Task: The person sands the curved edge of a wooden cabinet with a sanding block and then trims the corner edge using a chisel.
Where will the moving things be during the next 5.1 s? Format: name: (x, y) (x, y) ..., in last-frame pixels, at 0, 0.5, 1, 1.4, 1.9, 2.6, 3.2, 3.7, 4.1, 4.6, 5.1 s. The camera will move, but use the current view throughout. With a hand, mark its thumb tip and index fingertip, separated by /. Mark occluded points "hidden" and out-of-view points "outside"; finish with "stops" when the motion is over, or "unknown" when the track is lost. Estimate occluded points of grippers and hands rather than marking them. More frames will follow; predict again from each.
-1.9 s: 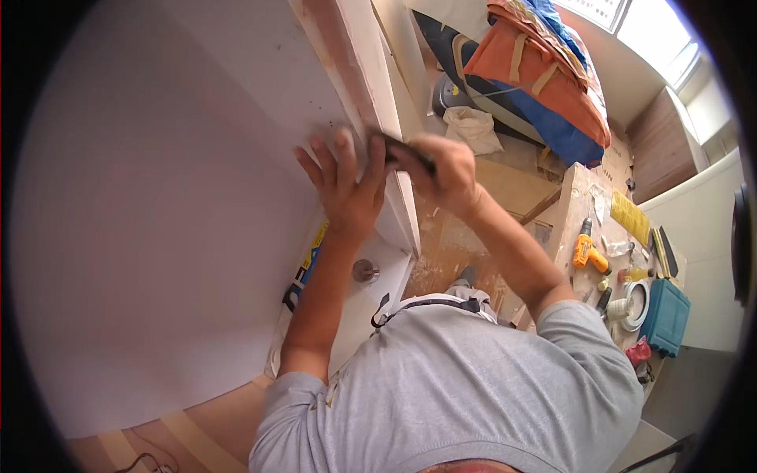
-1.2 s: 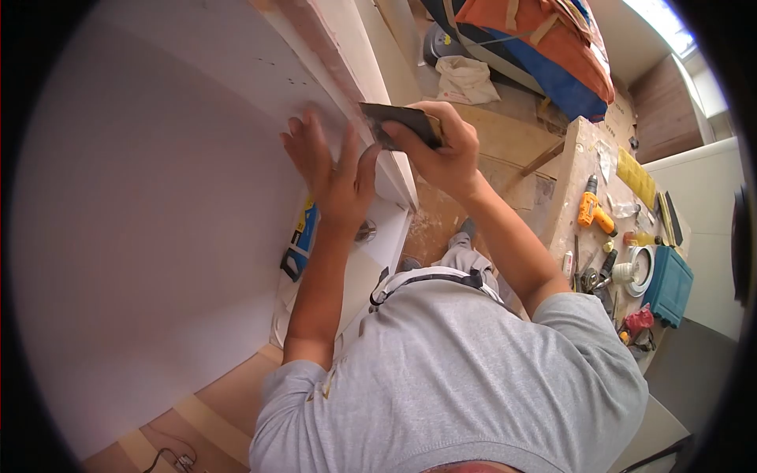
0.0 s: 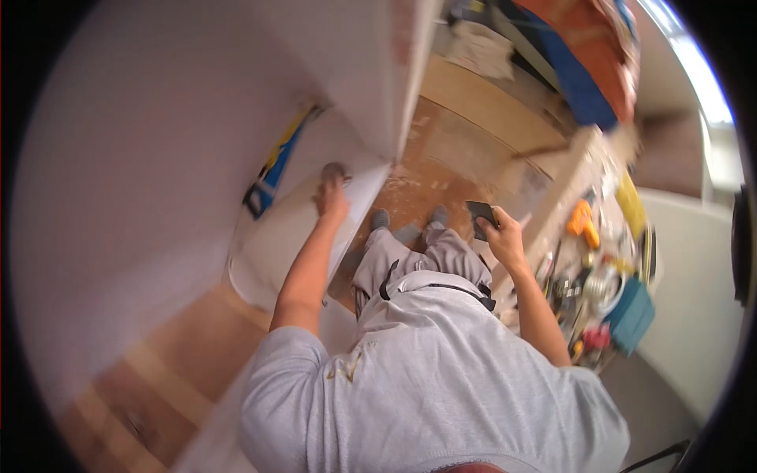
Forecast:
dark flat sanding block: (483, 219) (460, 292) (478, 339) (493, 384) (543, 382) (467, 91) (426, 47) (409, 82) (418, 17) (434, 73) (425, 74)
small open tin with pink label and sticks: (336, 175) (343, 176) (418, 233) (495, 359) (487, 365) hidden hidden hidden hidden hidden hidden
left hand: (348, 198)/(339, 172) (340, 190)/(348, 161) (405, 244)/(428, 219) (482, 357)/(508, 361) (478, 339)/(504, 330) (393, 110)/(406, 63) (379, 62)/(381, 14) (404, 73)/(379, 27) (367, 39)/outside (394, 81)/(395, 47) (395, 82)/(399, 52)
right hand: (479, 219)/(480, 209) (457, 295)/(463, 290) (460, 323)/(464, 317) (485, 394)/(492, 390) (546, 383)/(555, 378) (452, 77)/(488, 66) (424, 59)/(448, 37) (435, 93)/(438, 63) (461, 55)/(476, 21) (421, 77)/(435, 70) (420, 81)/(434, 76)

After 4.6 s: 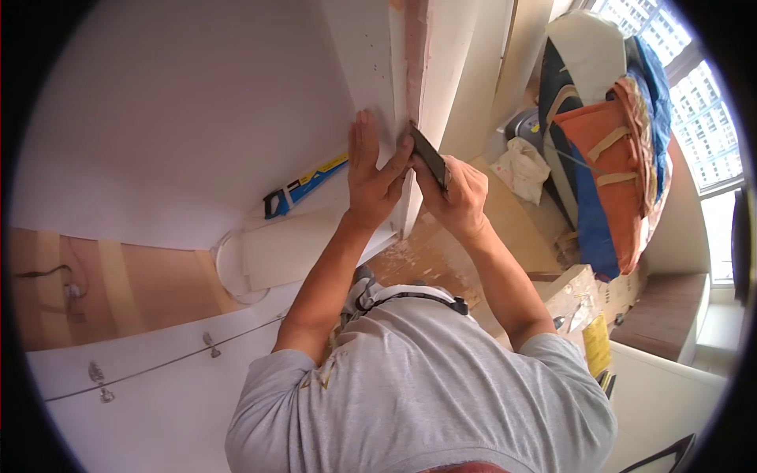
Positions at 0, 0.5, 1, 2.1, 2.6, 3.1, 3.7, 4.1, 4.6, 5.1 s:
dark flat sanding block: (428, 157) (424, 157) (449, 123) (434, 153) (467, 56) (467, 41) (437, 69) (418, 167) (414, 102) outside
left hand: (407, 155)/(414, 132) (408, 156)/(415, 136) (413, 125)/(429, 103) (414, 152)/(424, 130) (423, 68)/(433, 24) (426, 63)/(439, 16) (418, 87)/(427, 42) (410, 157)/(415, 129) (424, 114)/(398, 54) (445, 19)/outside
right hand: (420, 158)/(429, 156) (420, 161)/(429, 160) (424, 130)/(434, 127) (419, 151)/(422, 147) (432, 70)/(447, 75) (430, 60)/(438, 61) (424, 87)/(438, 97) (416, 171)/(427, 160) (429, 128)/(447, 125) (429, 10)/(467, 33)

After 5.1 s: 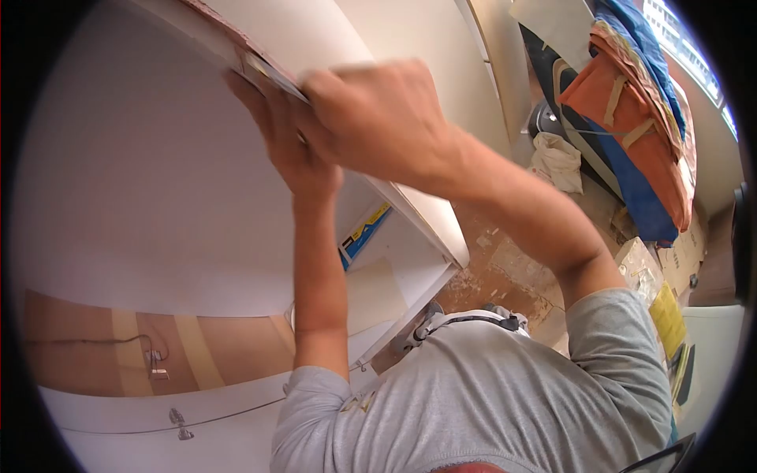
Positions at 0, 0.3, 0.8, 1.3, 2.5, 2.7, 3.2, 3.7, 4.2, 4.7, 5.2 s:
dark flat sanding block: (278, 78) (363, 163) (256, 46) (286, 86) outside (296, 87) (210, 7) (242, 23) (345, 130) (358, 149) (265, 50)
left hand: (331, 105)/(271, 65) (383, 156)/(340, 124) (284, 68)/(234, 35) (325, 104)/(259, 72) (189, 3)/outside (324, 107)/(281, 68) (258, 40)/(202, 7) (271, 59)/(224, 18) (345, 132)/(315, 94) (358, 141)/(326, 105) (299, 77)/(250, 38)
right hand: (309, 113)/(342, 111) (382, 173)/(392, 168) (260, 63)/(306, 66) (304, 104)/(342, 106) (178, 1)/outside (306, 104)/(345, 109) (249, 33)/(296, 45) (248, 47)/(296, 49) (341, 133)/(371, 139) (357, 148)/(383, 149) (280, 78)/(322, 82)

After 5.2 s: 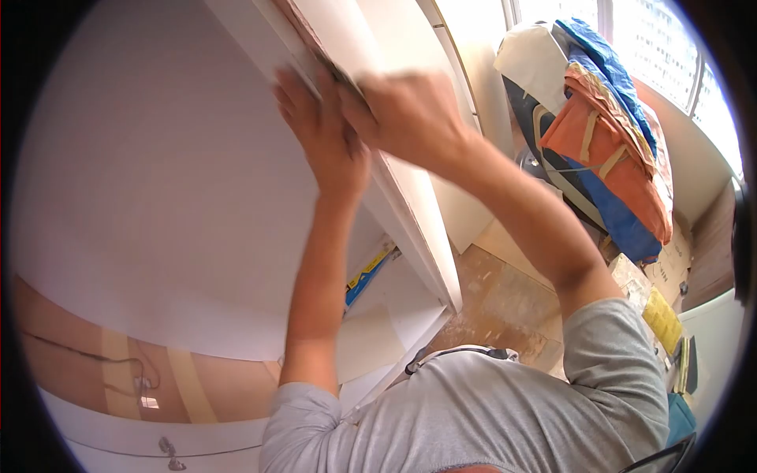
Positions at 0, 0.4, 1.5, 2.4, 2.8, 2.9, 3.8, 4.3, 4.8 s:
dark flat sanding block: (343, 80) (380, 143) (415, 274) (404, 218) (406, 203) (403, 198) (392, 164) (369, 108) outside
left hand: (359, 108)/(329, 69) (374, 154)/(360, 119) (440, 290)/(419, 262) (410, 220)/(396, 211) (414, 204)/(392, 196) (414, 198)/(387, 192) (418, 179)/(380, 167) (392, 115)/(331, 92) outside
right hand: (352, 104)/(382, 113) (380, 154)/(403, 160) (425, 288)/(420, 260) (444, 164)/(435, 164) (429, 146)/(421, 146) (422, 141)/(413, 142) (389, 71)/(369, 57) (392, 68)/(359, 42) (390, 68)/(363, 43)

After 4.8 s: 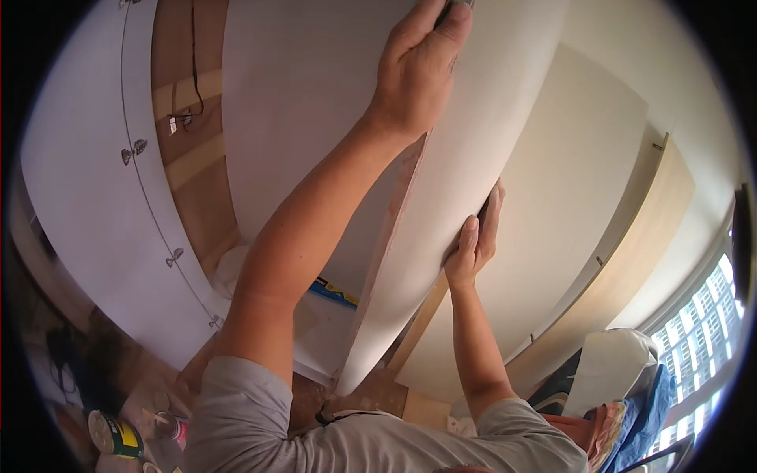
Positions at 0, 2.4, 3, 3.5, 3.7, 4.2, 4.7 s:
dark flat sanding block: (450, 9) hidden (422, 136) (384, 237) (402, 195) (387, 215) (449, 29)
left hand: (464, 14)/outside (430, 138)/(427, 84) (414, 160)/(417, 108) (379, 256)/(390, 214) (392, 219)/(402, 169) (381, 228)/(397, 183) (446, 54)/(455, 24)

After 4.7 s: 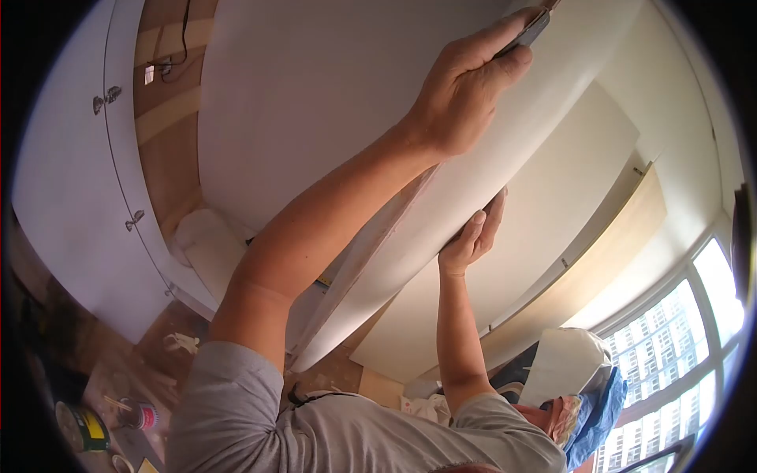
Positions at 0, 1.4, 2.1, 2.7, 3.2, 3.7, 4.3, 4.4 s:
dark flat sanding block: (525, 33) (360, 271) (434, 172) (400, 221) (429, 186) (387, 246) (415, 195) (373, 254)
left hand: (522, 56)/(525, 28) (356, 287)/(369, 254) (441, 196)/(448, 136) (395, 235)/(409, 191) (417, 209)/(434, 160) (378, 258)/(391, 225) (410, 217)/(424, 161) (371, 270)/(381, 230)

